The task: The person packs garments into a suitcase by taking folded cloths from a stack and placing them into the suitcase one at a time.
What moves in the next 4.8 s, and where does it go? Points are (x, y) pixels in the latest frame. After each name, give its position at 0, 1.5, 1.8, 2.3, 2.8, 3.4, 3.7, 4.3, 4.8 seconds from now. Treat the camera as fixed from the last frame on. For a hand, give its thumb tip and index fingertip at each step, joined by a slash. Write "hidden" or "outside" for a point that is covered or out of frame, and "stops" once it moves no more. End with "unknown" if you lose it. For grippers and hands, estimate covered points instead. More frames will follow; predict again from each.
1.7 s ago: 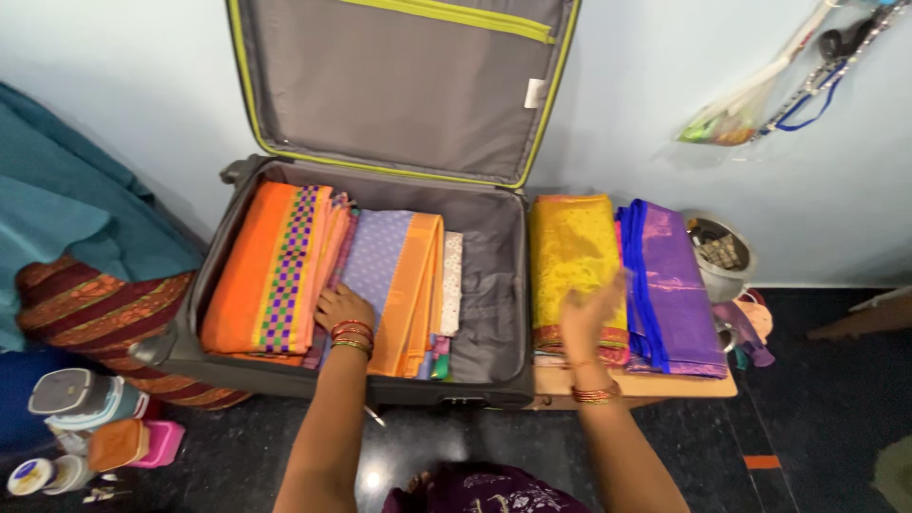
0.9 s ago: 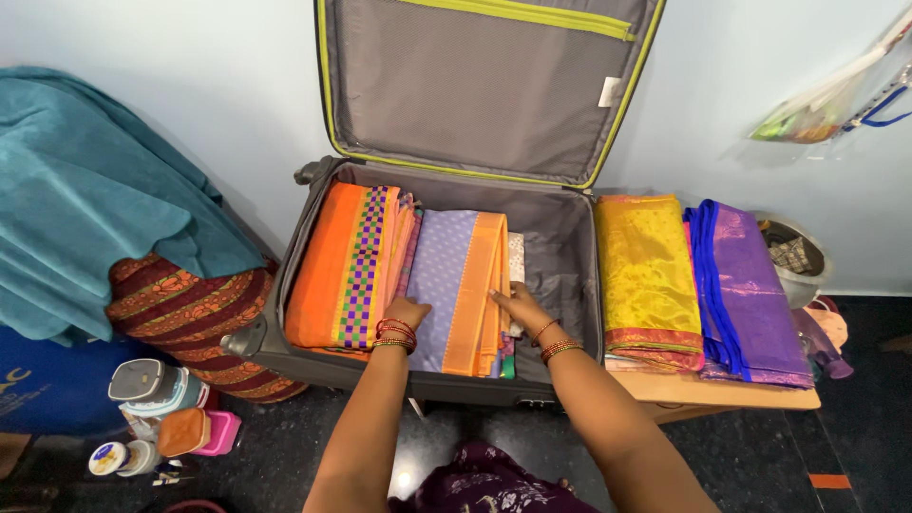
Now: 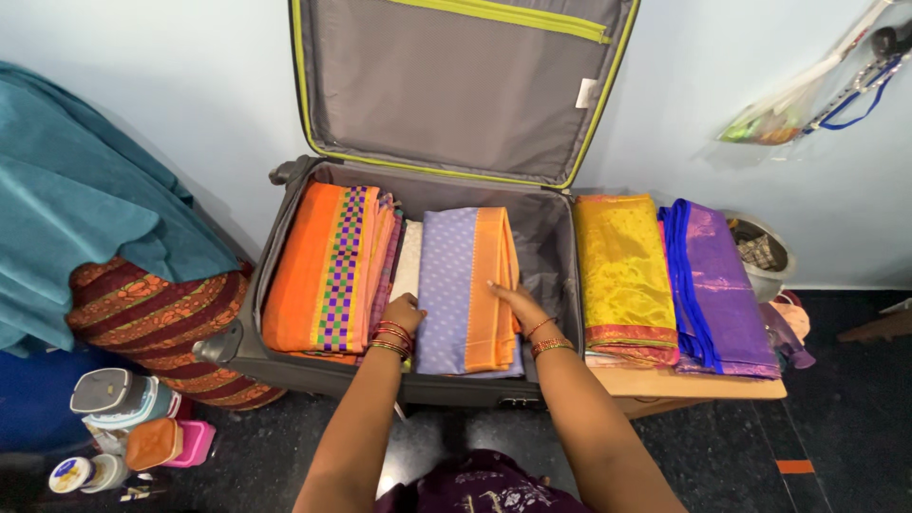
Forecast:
lavender saree with orange border: (467, 291) (637, 274) (641, 276) (636, 342) stops
cream and pink folded cloth bundle: (409, 264) (409, 264) (409, 264) (440, 281) (448, 275) (455, 268) (507, 251) (641, 263) (641, 259)
left hand: (426, 313)/(417, 306) (417, 321)/(429, 306) (419, 320)/(423, 302) (422, 321)/(403, 293) (424, 321)/(404, 294) (411, 314)/(401, 294) (412, 319)/(401, 302) (412, 325)/(402, 310) (408, 317)/(401, 309)
right hand: (491, 286)/(488, 284) (662, 298)/(665, 292) (665, 292)/(696, 266) (489, 277)/(522, 257) (495, 269)/(479, 274) (489, 283)/(492, 262) (563, 278)/(563, 253) (703, 293)/(699, 284) (692, 291)/(707, 283)

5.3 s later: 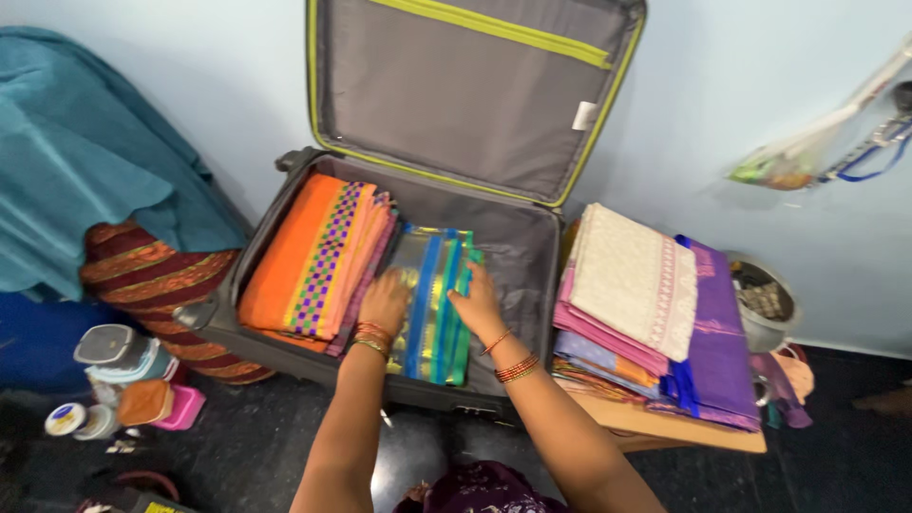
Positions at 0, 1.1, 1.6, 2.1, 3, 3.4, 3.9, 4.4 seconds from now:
blue, green and gold saree: (430, 304) (422, 301) (424, 303) (491, 289) (618, 295) stops
left hand: (401, 303)/(403, 290) (363, 296)/(321, 269) (355, 297)/(328, 269) (361, 288)/(327, 267) (354, 300)/(331, 268) (350, 292)/(333, 266) (333, 274)/(320, 266) (322, 278)/(307, 270)
right hand: (456, 292)/(472, 263) (427, 320)/(428, 316) (426, 309)/(428, 295) (532, 262)/(521, 248) (649, 325)/(667, 313) (648, 326)/(672, 315) (510, 327)/(526, 297) (513, 334)/(522, 315)

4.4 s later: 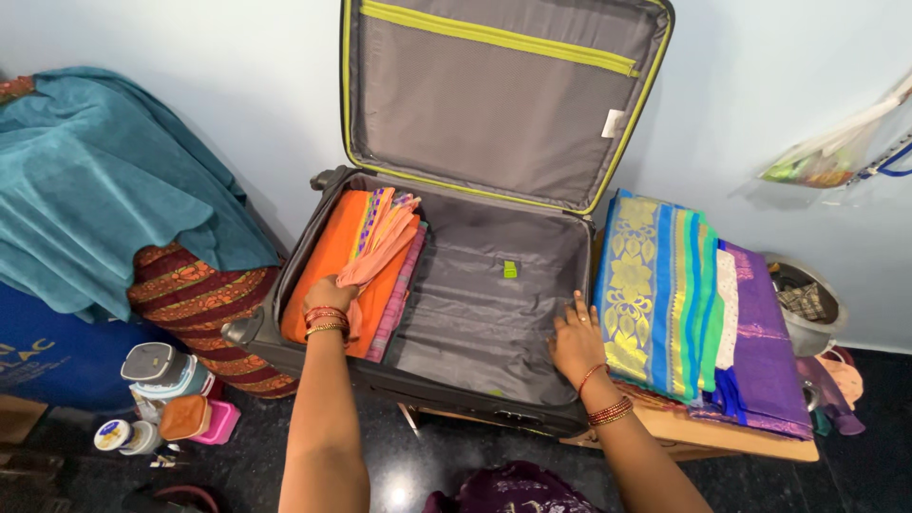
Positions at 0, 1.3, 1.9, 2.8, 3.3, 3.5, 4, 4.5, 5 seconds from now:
orange saree with checkered border: (355, 266) (385, 267) (481, 320) (495, 304) (668, 246) (890, 274) (835, 319) (769, 337) (765, 334)
left hand: (358, 288)/(343, 282) (415, 291)/(397, 280) (501, 352)/(495, 336) (383, 318)/(373, 288) (383, 322)/(373, 288) (383, 322)/(372, 289) (381, 334)/(376, 300) (377, 337)/(373, 307) (381, 328)/(375, 304)
right hand: (549, 339)/(557, 320) (513, 328)/(525, 322) (495, 318)/(490, 323) (510, 310)/(521, 297) (687, 298)/(689, 299) (864, 322)/(904, 317) (852, 318)/(881, 310) (803, 334)/(809, 343) (801, 341)/(800, 350)

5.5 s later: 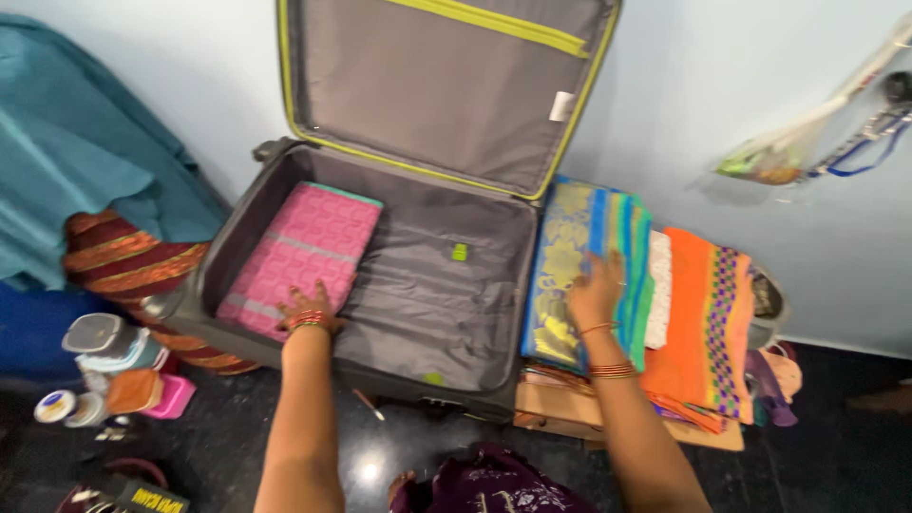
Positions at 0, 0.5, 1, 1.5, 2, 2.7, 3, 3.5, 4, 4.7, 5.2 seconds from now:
pink patterned saree with teal edge: (304, 259) (304, 259) (301, 249) (301, 253) (301, 250) (327, 260) (343, 270) (354, 264) (442, 240) (595, 281) (607, 280)
left hand: (348, 323)/(317, 279) (334, 312)/(317, 278) (312, 297)/(299, 281) (309, 297)/(308, 280) (329, 285)/(307, 282) (301, 283)/(288, 277) (318, 285)/(295, 284) (320, 256)/(335, 258) (396, 245)/(416, 226) (441, 285)/(442, 283) (294, 322)/(274, 310)
right hand: (584, 279)/(590, 256) (487, 307)/(498, 287) (488, 301)/(500, 291) (324, 276)/(336, 277) (357, 269)/(329, 290) (360, 287)/(368, 281) (375, 279)/(377, 284) (372, 270)/(372, 255) (475, 293)/(479, 262) (640, 300)/(638, 264) (644, 298)/(648, 281)

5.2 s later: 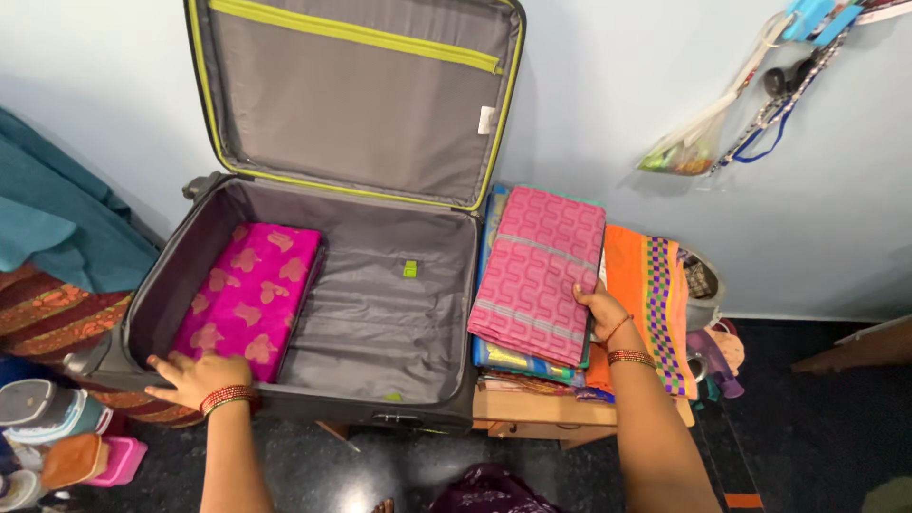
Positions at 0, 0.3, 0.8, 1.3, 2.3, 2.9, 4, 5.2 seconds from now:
magenta saree with gold motifs: (248, 298) (248, 298) (248, 298) (248, 298) (256, 287) (254, 285) (302, 298) (362, 300)
left hand: (229, 348)/(207, 338) (237, 355)/(214, 356) (232, 347)/(214, 359) (247, 341)/(234, 353) (307, 306)/(273, 283) (288, 301)/(276, 276) (286, 299)/(262, 299) (328, 291)/(330, 277)
right hand: (572, 286)/(576, 271) (569, 280)/(582, 267) (527, 280)/(551, 255) (436, 283)/(457, 261) (433, 290)/(443, 292) (430, 289)/(440, 292) (434, 288)/(445, 294) (403, 284)/(406, 283)

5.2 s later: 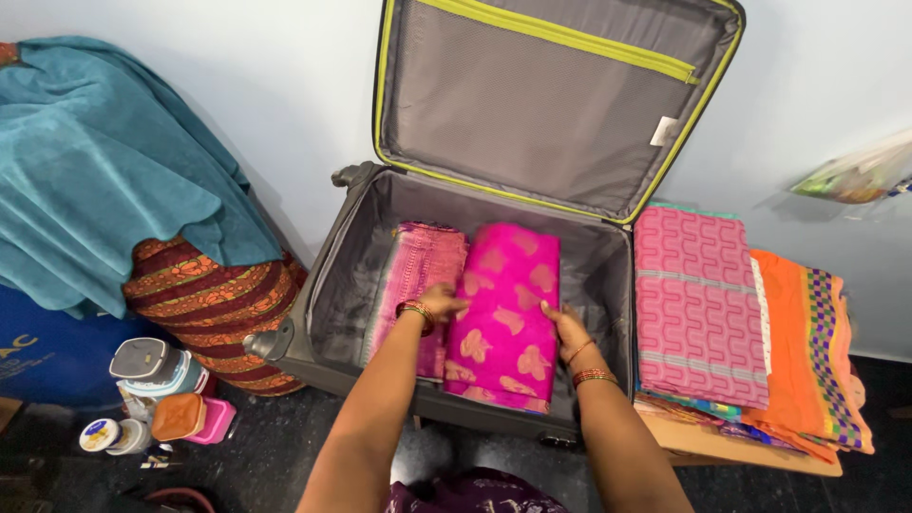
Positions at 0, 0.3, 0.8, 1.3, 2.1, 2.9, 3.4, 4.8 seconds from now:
pink patterned saree with teal edge: (700, 305) (700, 305) (700, 305) (700, 305) (700, 305) (708, 311) (702, 308) (624, 353)
magenta saree with gold motifs: (504, 316) (524, 330) (506, 328) (479, 319) (484, 327) (504, 322) stops
shiny pink and purple saree: (418, 292) (426, 300) (403, 299) (389, 292) (389, 301) stops
left hand: (462, 301)/(458, 284) (387, 302)/(372, 294) (357, 297)/(348, 300) (433, 296)/(408, 283) (458, 349)/(459, 309) (656, 334)/(635, 302) (673, 339)/(647, 310) (565, 362)/(549, 328)
right hand: (543, 302)/(539, 299) (557, 314)/(563, 312) (532, 340)/(547, 308) (515, 352)/(524, 305) (547, 319)/(544, 308) (734, 329)/(773, 320) (741, 324)/(739, 331) (664, 356)/(652, 332)

